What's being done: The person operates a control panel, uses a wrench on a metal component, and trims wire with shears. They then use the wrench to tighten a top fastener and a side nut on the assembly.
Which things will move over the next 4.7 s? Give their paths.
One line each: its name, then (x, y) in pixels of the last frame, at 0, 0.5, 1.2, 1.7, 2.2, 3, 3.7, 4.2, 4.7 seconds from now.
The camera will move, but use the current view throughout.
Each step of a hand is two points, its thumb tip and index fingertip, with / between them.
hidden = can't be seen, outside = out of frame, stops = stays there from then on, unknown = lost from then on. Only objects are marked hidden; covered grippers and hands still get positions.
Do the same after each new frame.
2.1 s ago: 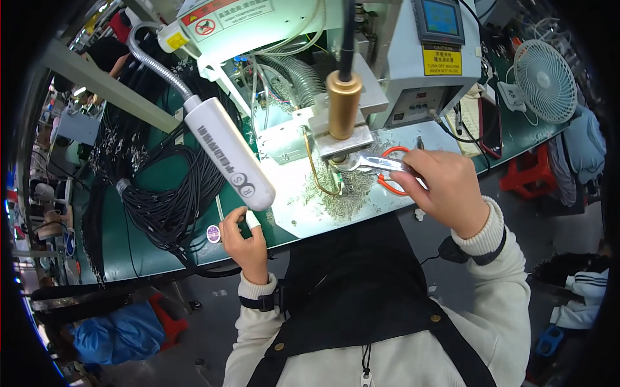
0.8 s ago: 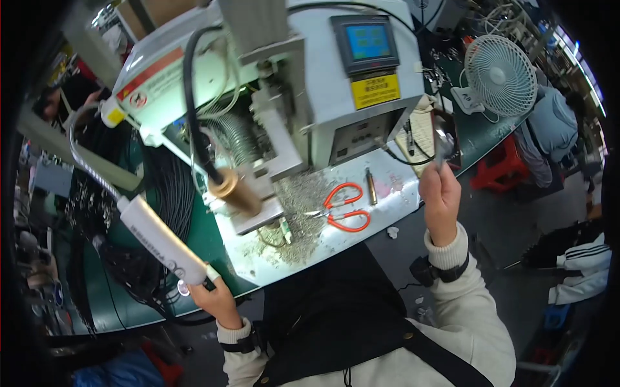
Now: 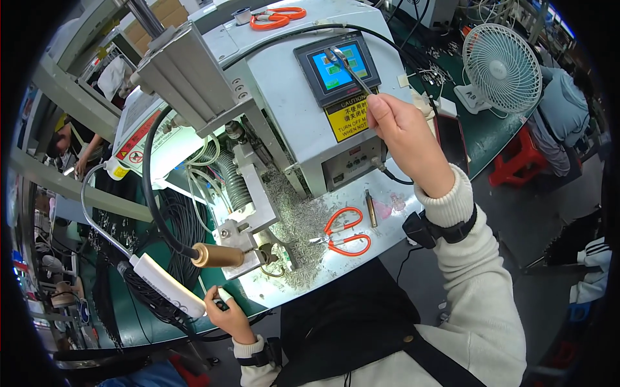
silver open-end wrench: (358, 80) (435, 134) (463, 212) (459, 219) (453, 213) (355, 84) (366, 175) (333, 222) (333, 240)
left hand: (222, 295)/(214, 288) (219, 297)/(212, 289) (209, 305)/(191, 296) (210, 302)/(193, 297) (209, 300)/(193, 295) (221, 302)/(200, 289) (220, 298)/(202, 290) (209, 304)/(188, 298) (65, 302)/(50, 285)
right hand: (370, 99)/(373, 122) (439, 158)/(417, 178) (464, 218)/(441, 226) (461, 221)/(440, 227) (447, 218)/(428, 226) (356, 104)/(364, 115) (369, 184)/(373, 186) (343, 226)/(347, 218) outside

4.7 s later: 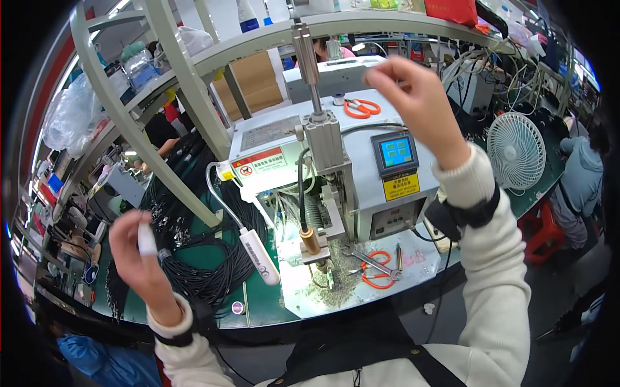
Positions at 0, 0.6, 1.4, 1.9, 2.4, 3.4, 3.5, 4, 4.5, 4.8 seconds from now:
silver open-end wrench: (372, 262) (372, 262) (372, 262) (384, 255) (411, 251) stops
metal adjustment sleeve with top nut: (305, 54) (307, 50) (309, 64) (306, 69) (306, 69) hidden hidden hidden hidden hidden
left hand: (143, 236)/(137, 215) (302, 58)/(307, 55) (316, 47)/(313, 55) (313, 46)/(305, 53) (316, 43)/(311, 46) (148, 158)/(165, 142) (170, 220)/(180, 214) (219, 282)/(224, 279) (227, 280)/(234, 278) (225, 274)/(232, 272)
right hand: (371, 81)/(370, 80) (298, 22)/(295, 25) (399, 269)/(403, 265) (390, 264)/(394, 253) (421, 258)/(424, 253) (392, 275)/(389, 267) (390, 274)/(388, 267) (406, 248)/(402, 240) (396, 284)/(394, 278) (395, 284)/(392, 278)

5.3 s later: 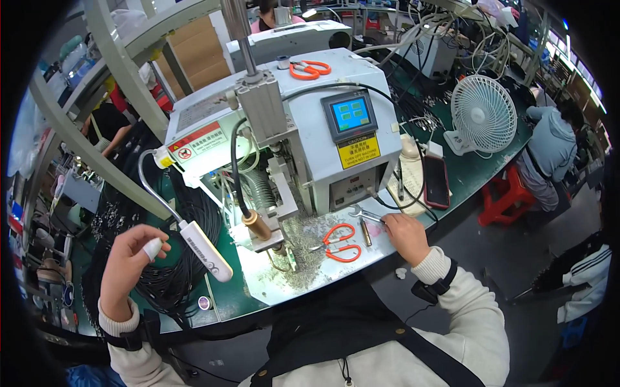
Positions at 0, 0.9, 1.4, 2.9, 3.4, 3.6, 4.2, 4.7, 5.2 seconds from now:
silver open-end wrench: (376, 218) (432, 163) outside outside outside outside outside outside outside
left hand: (156, 243)/(164, 239) (176, 92)/(191, 79) outside/(275, 0) (254, 8)/(247, 7) (258, 38)/(266, 6) (274, 36)/(278, 7) (282, 28)/(283, 13) (274, 30)/(265, 26) (266, 35)/(274, 33)
right hand: (389, 227)/(387, 222) (451, 185)/(436, 154) outside outside outside outside outside outside outside

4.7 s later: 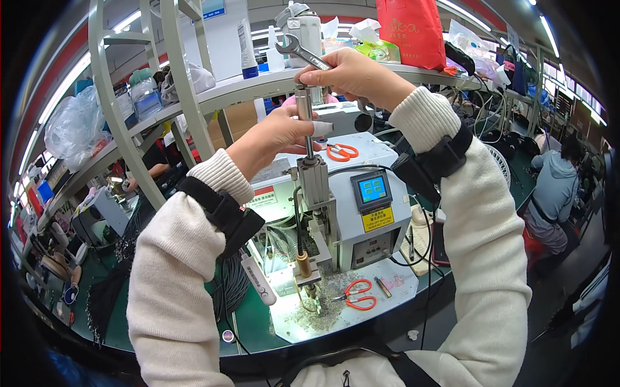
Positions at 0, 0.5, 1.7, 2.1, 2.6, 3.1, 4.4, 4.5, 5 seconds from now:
silver open-end wrench: (315, 60) (310, 61) (344, 70) (329, 80) (300, 88) hidden (419, 184) (425, 198) (405, 195)
metal adjustment sleeve with top nut: (304, 106) (305, 104) (307, 106) (304, 104) hidden hidden (277, 117) stops
left hand: (325, 127)/(314, 117) (319, 129)/(322, 127) (326, 123)/(321, 121) (331, 99)/(332, 96) (328, 96)/(329, 99) (323, 105)/(318, 105) (161, 321)/(156, 306) (168, 326)/(162, 312) (173, 326)/(167, 313)
right hand: (297, 79)/(307, 88) (289, 84)/(308, 84) (347, 72)/(353, 72) (351, 83)/(351, 79) (336, 102)/(336, 93) (348, 114)/(356, 107) (410, 193)/(408, 188) (438, 212)/(429, 213) (420, 231)/(415, 232)

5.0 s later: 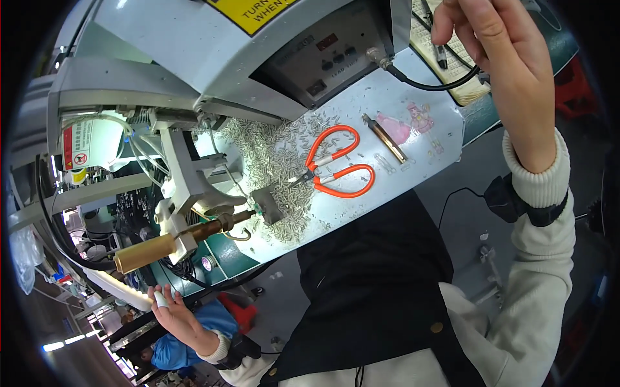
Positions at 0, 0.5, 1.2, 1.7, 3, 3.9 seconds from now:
left hand: (156, 301)/(149, 287) (158, 295)/(152, 285) (111, 297)/(102, 285) unknown
right hand: (456, 6)/(440, 9) outside unknown

